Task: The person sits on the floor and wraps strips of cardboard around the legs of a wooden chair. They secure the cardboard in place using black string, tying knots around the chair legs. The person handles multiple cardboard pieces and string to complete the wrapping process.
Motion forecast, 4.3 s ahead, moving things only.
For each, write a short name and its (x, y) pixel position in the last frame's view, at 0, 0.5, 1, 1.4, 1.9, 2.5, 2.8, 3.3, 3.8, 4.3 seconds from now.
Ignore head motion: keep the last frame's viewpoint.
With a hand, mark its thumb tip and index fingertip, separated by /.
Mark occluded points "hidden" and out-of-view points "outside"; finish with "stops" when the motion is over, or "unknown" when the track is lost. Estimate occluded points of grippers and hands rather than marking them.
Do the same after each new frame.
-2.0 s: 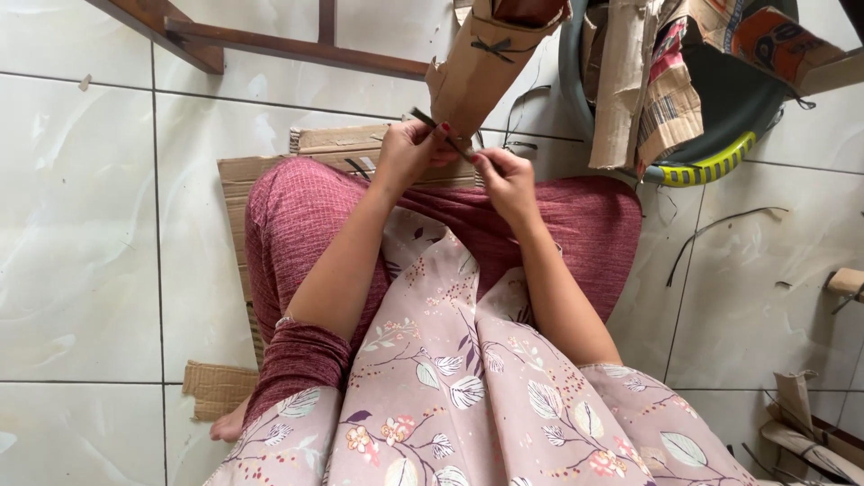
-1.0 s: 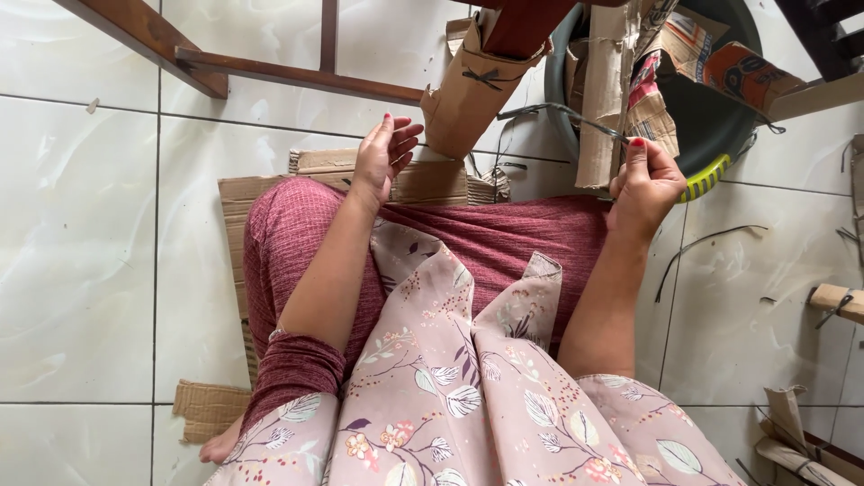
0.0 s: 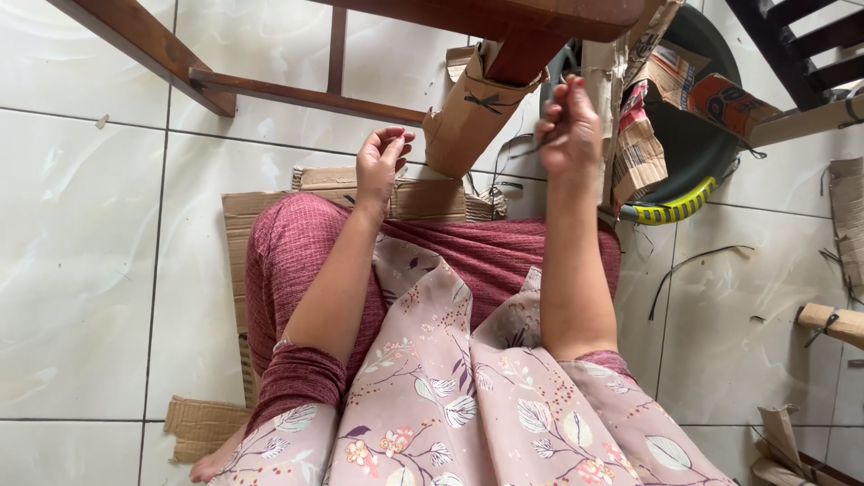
black string: (540, 143) (516, 137) (433, 96) (444, 127) (450, 124) (450, 135) (457, 148) (468, 156) (467, 146) (464, 146)
left hand: (401, 139)/(402, 133) (440, 53)/(459, 48) (413, 89)/(411, 102) (448, 130)/(453, 139) (452, 138)/(453, 142) (452, 165)/(451, 165) (457, 152)/(458, 154) (473, 148)/(473, 146) stops
right hand: (576, 80)/(570, 82) (526, 73)/(543, 89) (493, 112)/(502, 115) (502, 123)/(493, 124) (501, 138)/(494, 136) (475, 157)/(467, 160) (473, 163)/(471, 165) (468, 165)/(467, 167) (466, 154)/(465, 159) (461, 151)/(465, 151)

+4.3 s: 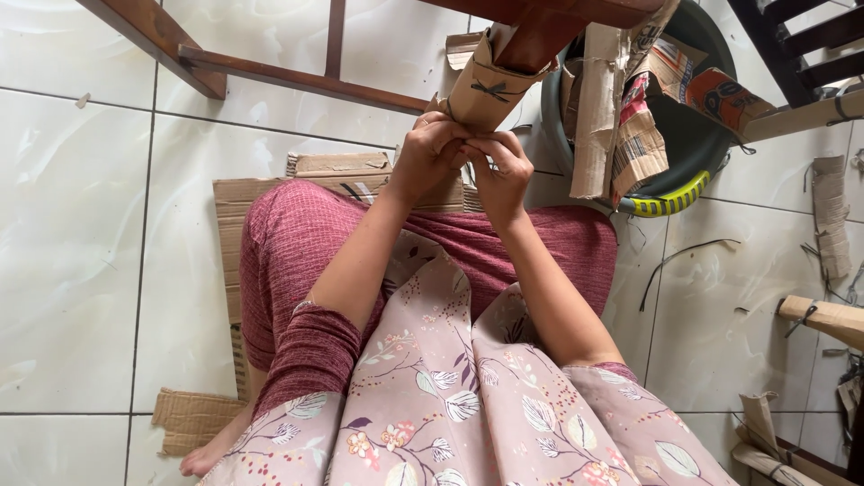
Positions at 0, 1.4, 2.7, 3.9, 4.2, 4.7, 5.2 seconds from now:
left hand: (469, 141)/(471, 136) (461, 156)/(459, 149) (445, 111)/(453, 116) (449, 122)/(460, 135) (458, 122)/(464, 129) (465, 130)/(467, 131) (463, 129)/(465, 132)

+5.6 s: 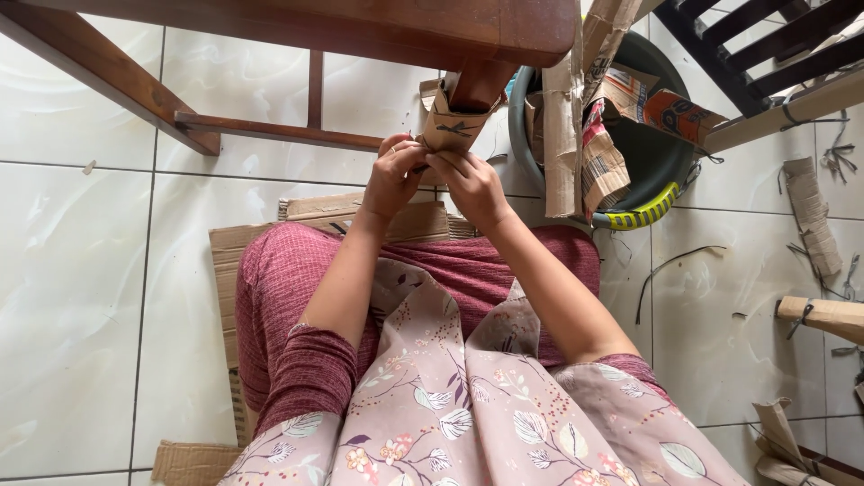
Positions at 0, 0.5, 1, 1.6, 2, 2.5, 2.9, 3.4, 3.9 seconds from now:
left hand: (428, 157)/(428, 160) (430, 158)/(427, 155) (436, 166)/(426, 147) (434, 164)/(413, 143) (435, 164)/(411, 155) (431, 161)/(406, 147) (435, 159)/(403, 142) (425, 160)/(411, 163) (421, 147)/(414, 156)
right hand: (439, 162)/(427, 161) (442, 164)/(437, 167) (443, 160)/(433, 159) (444, 156)/(436, 155) (446, 156)/(439, 155) (445, 157)/(438, 158) (442, 163)/(437, 160) (434, 164)/(435, 158) (447, 159)/(469, 167)

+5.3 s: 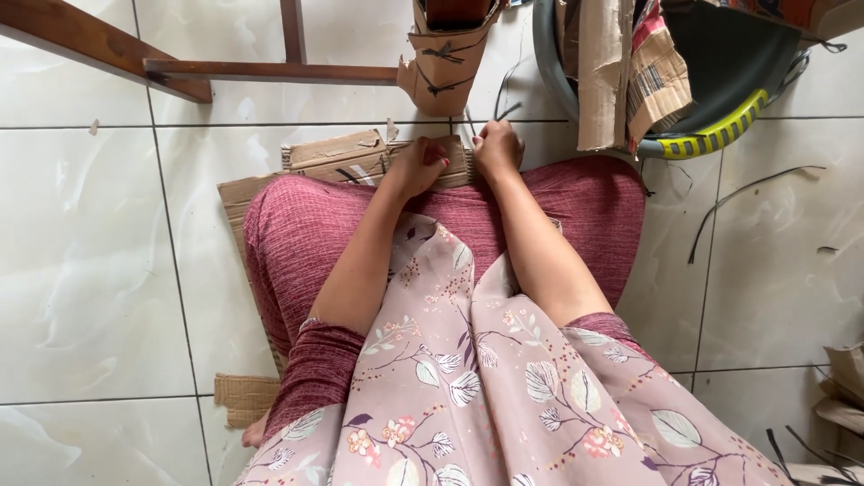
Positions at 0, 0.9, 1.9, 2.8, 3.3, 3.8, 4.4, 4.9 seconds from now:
folded cardboard with red print: (628, 70) (628, 70) (695, 29) (661, 66) (598, 63) (555, 97) (378, 150) (440, 133)
grey basin with yellow handles: (668, 40) (668, 40) (660, 32) (678, 25) (664, 31) stops
left hand: (445, 162)/(443, 151) (493, 145)/(491, 120) (565, 124)/(523, 84) (614, 137)/(614, 101) (630, 152)/(574, 116) (420, 179)/(432, 117) (336, 199)/(335, 116) (522, 153)/(555, 118)
right hand: (476, 138)/(482, 139) (498, 170)/(497, 167) (672, 105)/(708, 97) (640, 154)/(668, 139) (582, 200)/(581, 197) (479, 233)/(466, 212) (425, 190)/(411, 170) (596, 102)/(593, 91)

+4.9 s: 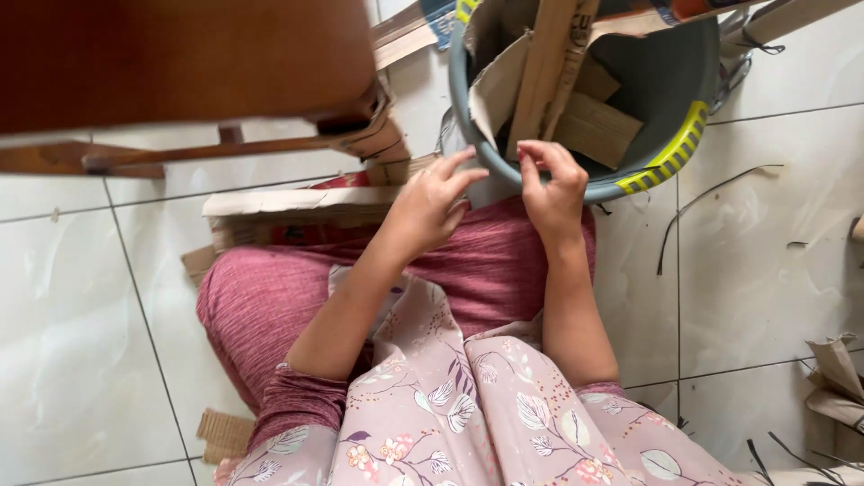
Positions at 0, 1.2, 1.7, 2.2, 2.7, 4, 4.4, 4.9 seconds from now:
black string: hidden hidden hidden hidden hidden (402, 310) (320, 340) (225, 391)
grey basin with yellow handles: (585, 74) (573, 71) (569, 69) (565, 67) (561, 64) (553, 77) stops
torn corrugated cardboard piece: (497, 88) (497, 88) (493, 125) (486, 134) (504, 158) hidden hidden (485, 128)
left hand: (461, 208)/(485, 174) (511, 190)/(472, 154) (515, 204)/(481, 167) (511, 210)/(481, 174) (511, 215)/(472, 177) (358, 334)/(365, 324) (269, 331)/(272, 322) (198, 424)/(208, 407)
right hand: (524, 154)/(518, 146) (557, 135)/(574, 102) (517, 98)/(509, 96) (475, 97)/(519, 60) (481, 107)/(489, 108) (457, 287)/(457, 290) (400, 349)/(391, 364) (274, 363)/(256, 372)

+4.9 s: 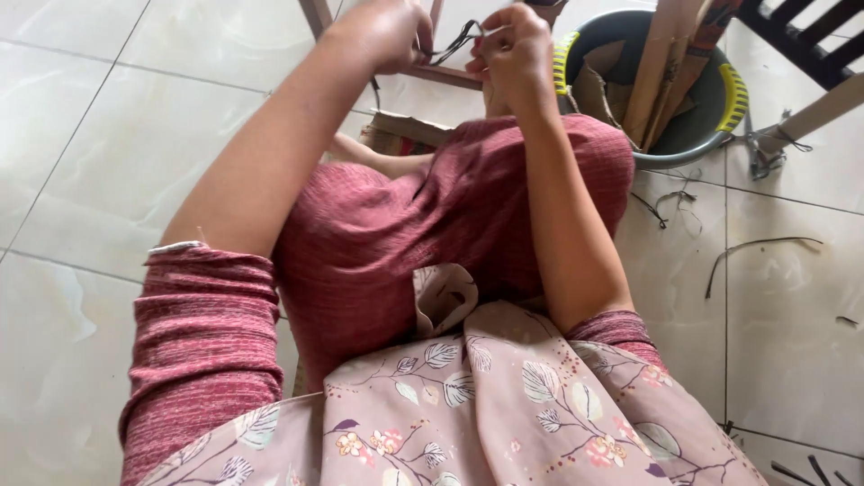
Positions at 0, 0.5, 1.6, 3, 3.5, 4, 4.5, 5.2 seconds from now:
black string: (456, 40) (468, 87) (506, 129) (488, 111) (503, 101) (499, 96) (497, 110) (497, 132)
left hand: (423, 63)/(430, 61) (433, 77)/(444, 80) (495, 121)/(496, 120) (461, 92)/(462, 89) (484, 99)/(489, 105) (483, 80)/(469, 86) (468, 100)/(466, 104) (469, 140)/(470, 139)
right hand: (489, 38)/(484, 29) (514, 98)/(496, 98) (514, 138)/(512, 132) (512, 111)/(509, 113) (519, 107)/(517, 106) (516, 105)/(518, 112) (522, 130)/(517, 132) (542, 111)/(538, 115)

